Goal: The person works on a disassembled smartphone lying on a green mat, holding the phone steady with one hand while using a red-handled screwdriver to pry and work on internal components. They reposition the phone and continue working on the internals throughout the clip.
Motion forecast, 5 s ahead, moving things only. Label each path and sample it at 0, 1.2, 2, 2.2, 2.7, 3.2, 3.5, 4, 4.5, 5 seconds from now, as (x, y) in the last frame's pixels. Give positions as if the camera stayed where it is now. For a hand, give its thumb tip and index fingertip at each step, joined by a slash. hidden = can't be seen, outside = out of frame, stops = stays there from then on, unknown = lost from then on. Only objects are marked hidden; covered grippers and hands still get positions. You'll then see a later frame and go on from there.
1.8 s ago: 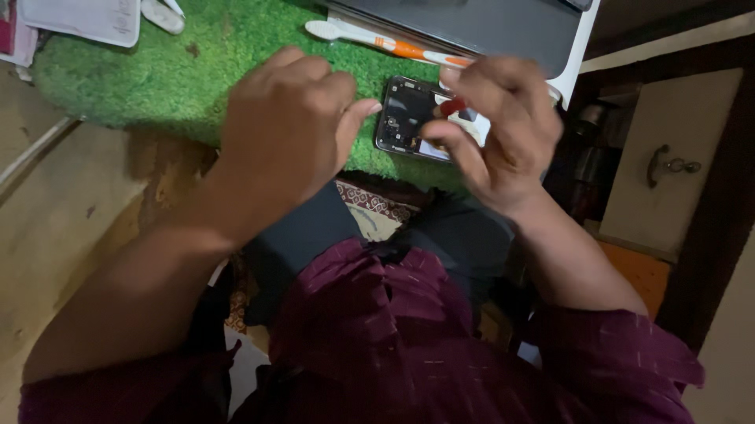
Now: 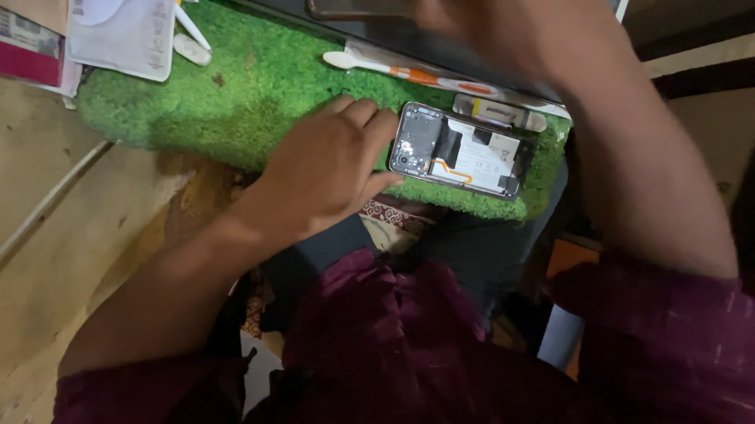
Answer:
red-handled screwdriver: hidden (542, 79) (540, 92) (535, 89) (513, 99) (509, 99) (506, 98) stops
left hand: (400, 187)/(382, 133) (386, 210)/(401, 119) (393, 237)/(401, 129) (393, 241)/(400, 128) (398, 251)/(401, 132) (393, 242)/(401, 127) (390, 243)/(399, 130) (393, 243)/(397, 119) (385, 248)/(397, 133) (388, 251)/(403, 117)
right hand: (434, 24)/(447, 16) (538, 87)/(550, 42) (538, 91)/(558, 52) (533, 87)/(557, 55) (513, 95)/(539, 66) (509, 97)/(531, 67) (504, 97)/(540, 70) (502, 98)/(534, 69) (498, 95)/(527, 63) (502, 93)/(533, 63)

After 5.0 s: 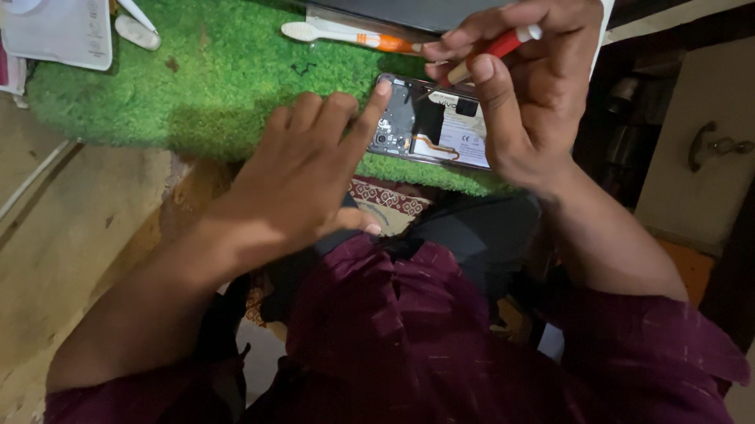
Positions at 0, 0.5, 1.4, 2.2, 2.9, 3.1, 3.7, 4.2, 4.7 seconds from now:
red-handled screwdriver: (481, 59) (485, 58) (453, 81) (449, 59) stops
left hand: (376, 237)/(380, 91) (376, 245)/(384, 112) (373, 240)/(374, 104) (374, 237)/(372, 105) (375, 235)/(372, 102) (376, 235)/(372, 101) (374, 232)/(372, 100) (373, 232)/(373, 103) (368, 218)/(374, 102)
right hand: (483, 56)/(513, 16) (484, 57)/(513, 24) (452, 80)/(473, 44) (456, 57)/(481, 19) (455, 50)/(482, 7) (454, 48)/(479, 4) (455, 49)/(481, 4) (456, 48)/outside (456, 41)/outside

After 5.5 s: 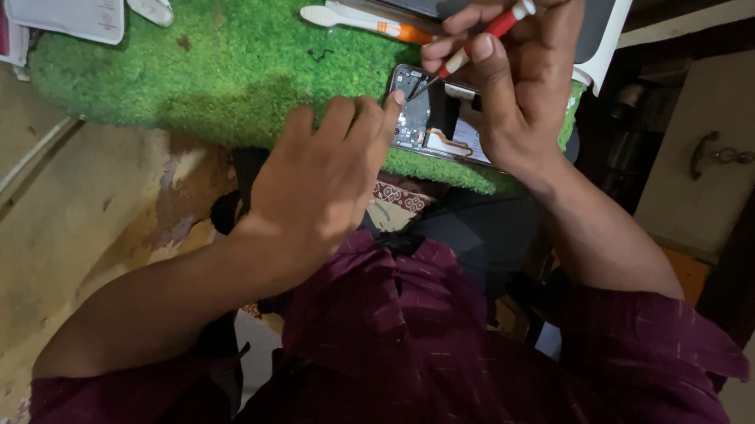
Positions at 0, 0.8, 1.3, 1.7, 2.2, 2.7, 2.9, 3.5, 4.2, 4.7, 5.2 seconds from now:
red-handled screwdriver: (474, 48) (470, 48) (470, 47) (470, 49) (470, 47) (466, 43) (469, 42) (472, 52) (469, 59) (453, 84) (459, 76)
left hand: (348, 156)/(392, 95) (370, 209)/(389, 95) (360, 170)/(389, 89) (374, 197)/(391, 92) (387, 184)/(388, 100) (374, 185)/(396, 93) (348, 154)/(394, 91) (368, 171)/(388, 96) (376, 198)/(384, 100) (370, 191)/(388, 107) (373, 195)/(386, 110)
right hand: (484, 38)/outside (478, 39)/outside (480, 37)/outside (480, 38)/outside (480, 34)/outside (478, 29)/outside (480, 30)/outside (479, 46)/outside (473, 51)/(508, 4) (445, 90)/(460, 60) (459, 72)/(484, 39)

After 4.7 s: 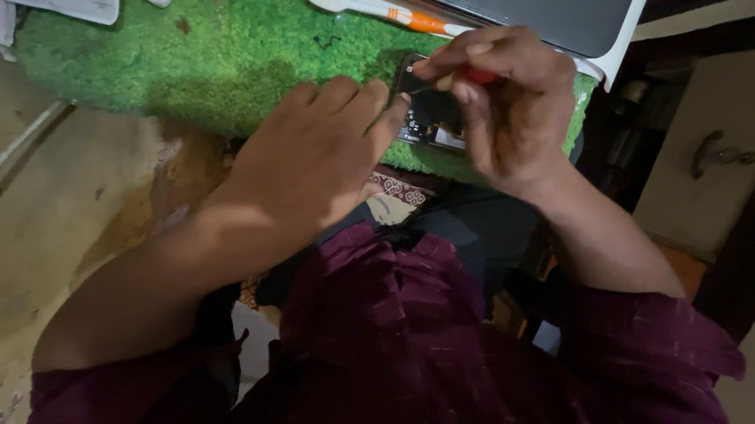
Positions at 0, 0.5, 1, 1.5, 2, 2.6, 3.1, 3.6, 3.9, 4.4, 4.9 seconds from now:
red-handled screwdriver: (466, 77) (473, 68) (475, 62) (470, 68) (449, 78) (442, 62) (446, 62) (451, 62) (447, 64) (441, 69) hidden
left hand: (375, 185)/(395, 99) (377, 189)/(394, 102) (379, 189)/(393, 93) (378, 190)/(391, 92) (375, 185)/(372, 99) (369, 60)/(361, 59) (363, 41)/(364, 39) (355, 23)/(365, 3) (382, 48)/(370, 38) (389, 71)/(385, 46) (404, 159)/(416, 50)
right hand: (456, 83)/(476, 52) (472, 64)/(502, 30) (478, 61)/(509, 22) (466, 65)/(494, 30) (422, 92)/(444, 41) (437, 68)/(441, 29) (432, 87)/(443, 47) (438, 83)/(451, 35) (441, 82)/(446, 50) (436, 76)/(433, 42) outside

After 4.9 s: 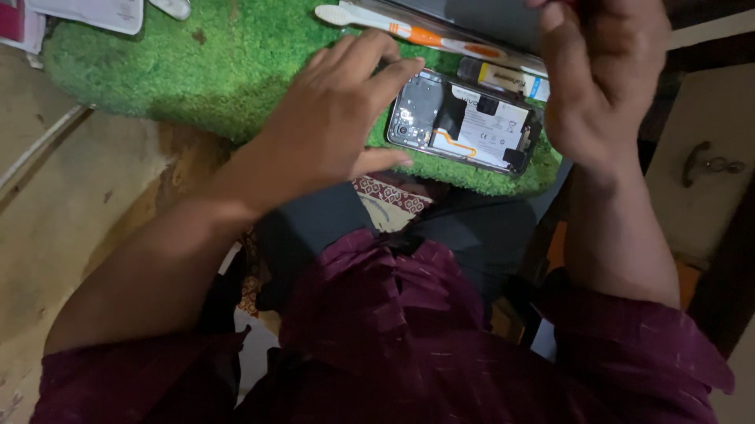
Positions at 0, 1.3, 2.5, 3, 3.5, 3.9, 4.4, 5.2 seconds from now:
red-handled screwdriver: hidden hidden hidden hidden hidden (431, 95) (430, 107) (547, 41)
opened smartphone: (462, 122) (460, 121) (460, 123) (464, 123) (464, 123) (445, 127) (444, 130) (460, 121)
left hand: (404, 164)/(415, 61) (403, 158)/(402, 65) (402, 158)/(400, 64) (404, 159)/(399, 64) (394, 178)/(392, 72) (376, 196)/(390, 91) (373, 186)/(386, 85) (355, 142)/(396, 74)

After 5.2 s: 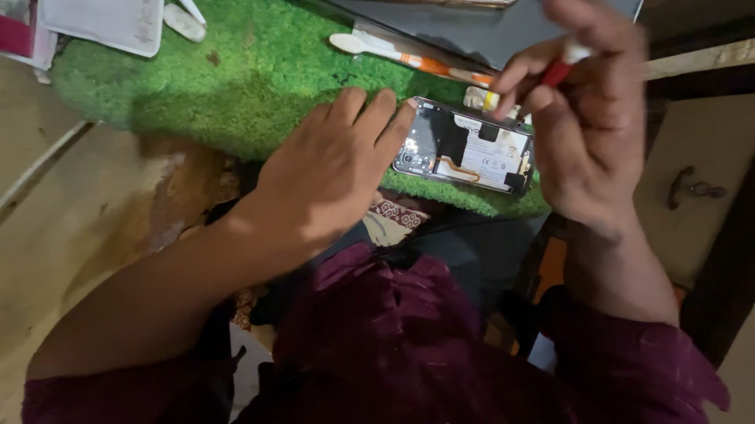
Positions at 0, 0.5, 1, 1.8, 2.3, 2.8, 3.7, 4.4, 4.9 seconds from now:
red-handled screwdriver: (552, 77) (496, 80) (491, 79) (490, 79) (487, 81) (483, 87) (467, 96) (454, 66) (448, 71)
left hand: (361, 162)/(403, 99) (369, 155)/(400, 97) (367, 155)/(399, 99) (368, 155)/(403, 98) (365, 159)/(398, 101) (373, 154)/(399, 101) (368, 165)/(389, 105) (367, 109)/(365, 74) (360, 46)/(371, 36)
right hand: (541, 85)/(565, 14) (504, 77)/(535, 48) (497, 76)/(527, 48) (494, 75)/(526, 47) (490, 75)/(518, 50) (482, 84)/(509, 59) (454, 91)/(470, 61) (438, 79)/(448, 37) (454, 64)/(450, 26)

